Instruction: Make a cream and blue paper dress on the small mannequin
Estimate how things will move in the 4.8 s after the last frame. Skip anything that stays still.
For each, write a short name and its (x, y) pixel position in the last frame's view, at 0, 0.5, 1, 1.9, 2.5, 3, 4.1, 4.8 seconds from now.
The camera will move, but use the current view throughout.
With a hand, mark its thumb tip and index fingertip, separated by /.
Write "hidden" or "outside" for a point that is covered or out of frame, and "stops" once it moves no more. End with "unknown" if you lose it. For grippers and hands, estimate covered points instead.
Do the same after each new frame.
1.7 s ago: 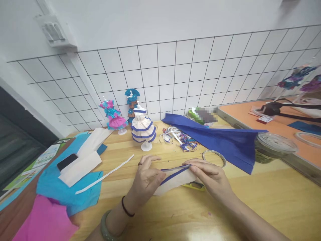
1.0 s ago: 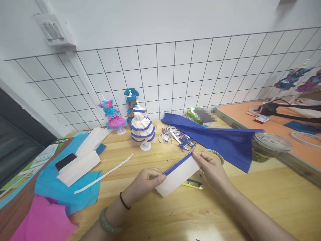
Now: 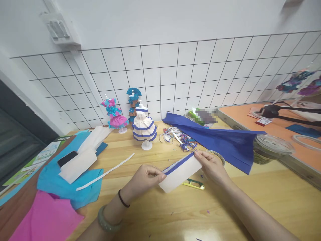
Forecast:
cream paper strip with blue trim: (180, 173) (179, 173) (178, 172) (179, 178) (179, 186) (180, 182) (178, 180) (177, 185)
left hand: (166, 176)/(167, 181) (164, 173)/(162, 182) (162, 170)/(160, 179) (158, 163)/(160, 162) (169, 178)/(171, 171) (171, 183)/(172, 185) (171, 181)/(170, 180) (172, 182)/(173, 178)
right hand: (194, 153)/(191, 157) (193, 154)/(192, 158) (193, 154)/(192, 159) (193, 158)/(193, 163) (191, 159)/(192, 164) (189, 156)/(190, 162) (190, 156)/(190, 161) (187, 160)/(187, 165)

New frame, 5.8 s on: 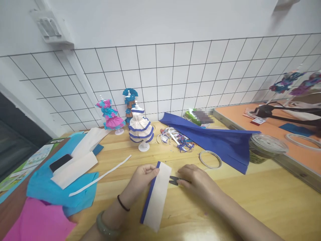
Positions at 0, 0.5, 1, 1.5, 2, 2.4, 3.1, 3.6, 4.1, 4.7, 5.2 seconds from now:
cream paper strip with blue trim: (156, 195) (151, 189) (150, 188) (151, 194) (156, 201) (157, 202) (157, 203) (158, 204) (159, 203) (164, 202) (169, 204)
yellow and black thread snips: (177, 181) (177, 179) (180, 170) (178, 173) stops
left hand: (163, 169)/(162, 174) (154, 163)/(154, 165) (154, 163)/(154, 166) (161, 171)/(160, 168) (167, 177)/(166, 173) (167, 177)/(167, 173) (169, 180)/(169, 176) (171, 181)/(170, 176) (168, 177)/(168, 174) (167, 173)/(160, 173) (166, 173)/(160, 176)
right hand: (180, 178)/(178, 178) (181, 184)/(182, 185) (184, 171)/(180, 178) (178, 178)/(173, 167) (178, 177)/(173, 168) (179, 176)/(173, 171) (178, 177)/(172, 172) (178, 177)/(172, 174) (179, 177)/(173, 171) stops

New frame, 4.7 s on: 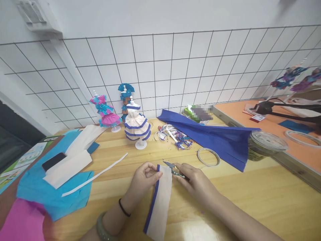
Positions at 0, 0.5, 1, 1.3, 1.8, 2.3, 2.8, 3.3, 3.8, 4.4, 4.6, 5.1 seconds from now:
cream paper strip with blue trim: (160, 202) (165, 204) (165, 203) (164, 203) (161, 205) (158, 206) (154, 204) (156, 208) stops
yellow and black thread snips: (176, 171) (175, 173) (176, 175) (176, 174) (176, 176) (176, 177) (176, 175) (176, 177) (174, 177) (173, 178) (174, 176) (181, 167)
left hand: (163, 173)/(156, 172) (163, 172)/(157, 176) (161, 169)/(158, 175) (161, 170)/(159, 176) (162, 173)/(157, 178) (163, 176)/(156, 178) (159, 172)/(154, 176) (163, 178)/(157, 181) (164, 178)/(157, 182) (163, 179)/(156, 183) (163, 179)/(156, 183) (162, 178)/(159, 178)
right hand: (176, 176)/(172, 169) (176, 177)/(171, 169) (176, 178)/(170, 169) (176, 177)/(171, 168) (176, 179)/(170, 171) (176, 181)/(170, 171) (177, 180)/(170, 171) (176, 182)/(169, 172) (174, 181)/(168, 176) (175, 182)/(169, 180) (175, 179)/(169, 174) (182, 171)/(180, 161)

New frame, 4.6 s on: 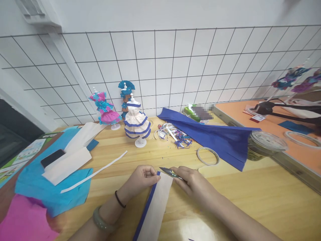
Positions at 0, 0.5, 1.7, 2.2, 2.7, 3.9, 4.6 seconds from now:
cream paper strip with blue trim: (154, 206) (154, 204) (147, 182) (141, 171) (141, 174) (139, 155) (162, 177)
cream paper strip with blue trim: hidden hidden (159, 199) (168, 211) (180, 228) (152, 186) (155, 186)
yellow and black thread snips: (173, 174) (181, 166) (176, 163) stops
left hand: (162, 178)/(156, 181) (162, 176)/(158, 176) (150, 163)/(148, 160) (141, 156)/(138, 153) (142, 155)/(136, 149) (139, 163)/(147, 158) (160, 181)/(170, 175)
right hand: (175, 177)/(168, 172) (182, 170)/(180, 159) (181, 215)/(165, 213) unknown

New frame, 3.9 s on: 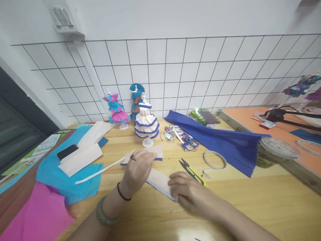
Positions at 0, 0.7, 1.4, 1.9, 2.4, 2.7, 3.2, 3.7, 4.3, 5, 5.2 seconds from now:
cream paper strip with blue trim: (149, 153) (171, 175) (165, 167) stops
left hand: (149, 160)/(157, 155) (169, 178)/(178, 174) (153, 160)/(150, 147) (151, 159)/(149, 145) (150, 161)/(151, 147) (150, 161)/(151, 147) (150, 161)/(152, 148) (150, 161)/(152, 149) (144, 157)/(146, 155) (147, 165)/(145, 169) (146, 165)/(145, 167)
right hand: (182, 195)/(174, 202) (181, 177)/(176, 177) (181, 168)/(183, 170) (184, 172)/(181, 165) (186, 176)/(180, 169) (186, 176)/(179, 171) (186, 174)/(180, 171) (175, 187)/(176, 192) stops

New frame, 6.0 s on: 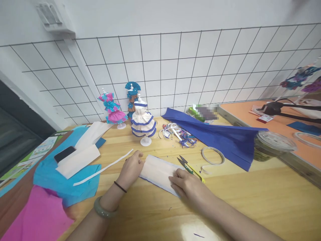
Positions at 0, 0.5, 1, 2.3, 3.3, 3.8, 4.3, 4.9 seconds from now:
cream paper strip with blue trim: (164, 167) (164, 165) (164, 165) (164, 168) (158, 166) (161, 162) (158, 165) (157, 169)
left hand: (141, 161)/(143, 156) (168, 185)/(168, 173) (169, 191)/(166, 174) (162, 195)/(159, 172) (137, 169)/(137, 168) (140, 173)/(141, 171) (140, 171)/(141, 171) (136, 170)/(138, 175)
right hand: (174, 183)/(176, 190) (173, 183)/(174, 188) (179, 175)/(176, 178) (176, 181)/(181, 189) (179, 175)/(177, 181) (183, 164)/(181, 167) (179, 172)/(177, 176) (181, 175)/(178, 178)

